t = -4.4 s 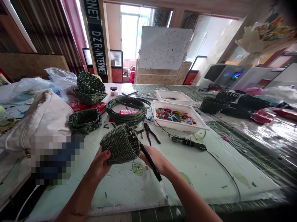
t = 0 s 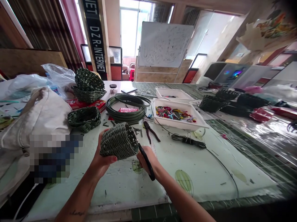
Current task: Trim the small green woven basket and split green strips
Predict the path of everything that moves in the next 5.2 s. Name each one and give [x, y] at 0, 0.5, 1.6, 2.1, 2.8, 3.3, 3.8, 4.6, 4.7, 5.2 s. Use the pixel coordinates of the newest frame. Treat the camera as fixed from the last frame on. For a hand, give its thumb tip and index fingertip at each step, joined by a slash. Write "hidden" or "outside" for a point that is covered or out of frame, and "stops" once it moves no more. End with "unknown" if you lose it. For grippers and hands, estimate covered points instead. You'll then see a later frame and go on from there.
small green woven basket: [119, 141] [112, 136] [116, 142] [114, 138] [115, 140] [113, 137] [115, 137] [119, 129] [119, 129] [121, 129]
black-handled scissors: [144, 158] [138, 155] [143, 158] [140, 156] [142, 155] [139, 153] [149, 156] [155, 161] stops
left hand: [118, 154]/[110, 130] [103, 139]/[105, 128] [107, 145]/[109, 130] [103, 139]/[107, 129] [104, 139]/[108, 129] [101, 134]/[108, 130] [99, 133]/[111, 130] [109, 129]/[120, 126] [108, 128]/[119, 125] [110, 133]/[112, 124]
right hand: [134, 151]/[143, 155] [131, 149]/[140, 155] [133, 151]/[138, 160] [131, 150]/[140, 156] [132, 151]/[140, 157] [132, 151]/[138, 157] [142, 148]/[146, 162] [145, 158]/[155, 164] [145, 157]/[154, 163] [145, 155]/[146, 161]

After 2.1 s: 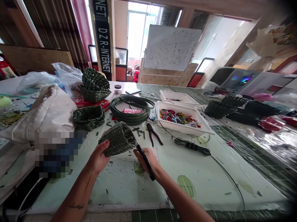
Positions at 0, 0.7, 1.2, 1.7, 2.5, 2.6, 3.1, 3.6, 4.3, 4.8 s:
small green woven basket: [118, 139] [119, 141] [117, 137] [119, 137] [123, 130] [123, 129] [126, 130] [132, 138] [132, 144] [132, 148]
black-handled scissors: [143, 158] [145, 157] [142, 155] [152, 159] [157, 165] [156, 163] [156, 164] [154, 167] [152, 167] [153, 170]
left hand: [107, 138]/[111, 129] [108, 139]/[113, 129] [105, 133]/[113, 130] [104, 132]/[116, 130] [113, 129]/[124, 127] [113, 128]/[123, 126] [114, 133]/[117, 125] [131, 159]/[118, 124] [134, 166]/[119, 128] [132, 170]/[116, 132]
right hand: [134, 151]/[142, 158] [135, 152]/[143, 159] [135, 152]/[141, 159] [145, 151]/[149, 165] [148, 161]/[158, 168] [148, 160]/[157, 167] [148, 158]/[149, 164] [146, 160]/[147, 161] [145, 162]/[148, 162] [143, 167]/[149, 164]

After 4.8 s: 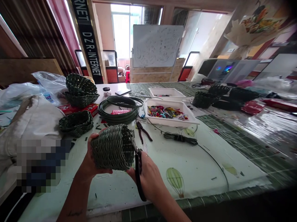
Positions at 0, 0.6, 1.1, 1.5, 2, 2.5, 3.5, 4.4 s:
small green woven basket: [113, 148] [113, 145] [114, 141] [114, 142] [117, 144] [117, 143] [111, 139] [90, 128]
black-handled scissors: [138, 166] [137, 167] [139, 160] [141, 163] [143, 163] [142, 164] [142, 169] [158, 162]
left hand: [113, 169]/[96, 134] [113, 166]/[98, 133] [115, 162]/[101, 130] [115, 165]/[100, 129] [117, 166]/[103, 132] [117, 164]/[103, 129] [114, 161]/[98, 128] [79, 134]/[93, 128]
right hand: [127, 165]/[135, 161] [132, 157]/[136, 165] [131, 152]/[139, 162] [131, 157]/[136, 163] [133, 156]/[140, 165] [132, 154]/[140, 165] [131, 161]/[130, 170] [160, 166]/[159, 161]

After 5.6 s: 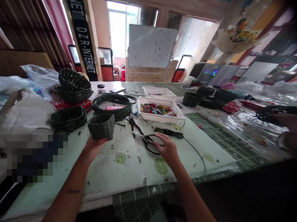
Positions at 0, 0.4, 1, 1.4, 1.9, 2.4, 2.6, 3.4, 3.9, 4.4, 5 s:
small green woven basket: [102, 127] [116, 134] [114, 138] [113, 139] [118, 137] [119, 138] [118, 137] [115, 134] [113, 132] [111, 132] [110, 134]
left hand: [106, 137]/[103, 123] [119, 149]/[108, 128] [117, 149]/[104, 124] [116, 146]/[105, 124] [122, 146]/[108, 125] [124, 146]/[110, 125] [123, 144]/[109, 125] [119, 140]/[107, 125] [121, 139]/[116, 140] [112, 136]/[112, 131] [111, 135]/[109, 142]
right hand: [154, 142]/[152, 136] [167, 149]/[166, 147] [214, 141]/[212, 142] [162, 129]/[159, 129] [159, 118]/[159, 119] [142, 131]/[139, 133] [142, 132]/[139, 133] [146, 127]/[145, 127] [144, 129]/[142, 128] [146, 128]/[143, 127] [156, 116]/[155, 116]

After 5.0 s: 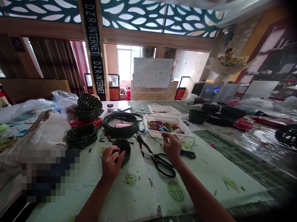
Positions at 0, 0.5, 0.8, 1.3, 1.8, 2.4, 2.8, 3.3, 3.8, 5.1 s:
small green woven basket: [121, 152] [121, 151] [120, 150] [113, 147] [113, 148] [109, 147] stops
long flat green strip: [132, 115] [133, 117] [130, 117] [126, 113] [132, 119] [142, 129] [146, 129] [143, 134] [146, 137] [151, 128]
left hand: [122, 152]/[119, 160] [126, 155]/[123, 158] [130, 155]/[127, 156] [123, 150]/[123, 150] [123, 151]/[123, 151] [118, 150]/[118, 144] [116, 151]/[116, 150] [134, 163]/[137, 161] [139, 175]/[138, 161] [129, 131]/[133, 128]
right hand: [164, 134]/[162, 134] [134, 127]/[133, 123] [126, 121]/[128, 118] [128, 118]/[129, 116] unknown

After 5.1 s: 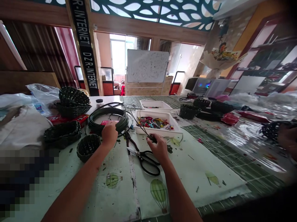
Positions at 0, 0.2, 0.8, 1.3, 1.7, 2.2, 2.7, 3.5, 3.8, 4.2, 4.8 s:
long flat green strip: [138, 123] [137, 124] [136, 131] [135, 133] [138, 143] [141, 142] [137, 135] [132, 118] stops
tied bundle of thin green strips: [168, 148] [168, 148] [168, 148] [168, 148] [168, 148] [168, 148] [168, 148] [164, 144] [163, 144] [162, 144] [143, 144]
left hand: [113, 128]/[118, 124] [116, 128]/[119, 126] [140, 137]/[142, 137] [125, 135]/[128, 133] [131, 143]/[133, 142] [137, 145]/[137, 146] [126, 134]/[128, 134] [138, 116]/[139, 115] [155, 118]/[156, 117] [153, 121]/[152, 118] [125, 145]/[127, 142]
right hand: [148, 138]/[149, 135] [148, 137]/[148, 135] [142, 141]/[146, 134] [149, 138]/[147, 139] [153, 134]/[145, 137] [151, 136]/[150, 134] [153, 135]/[151, 136] [155, 144]/[155, 138] [156, 145]/[153, 141] [153, 144]/[151, 141] [143, 139]/[140, 138]

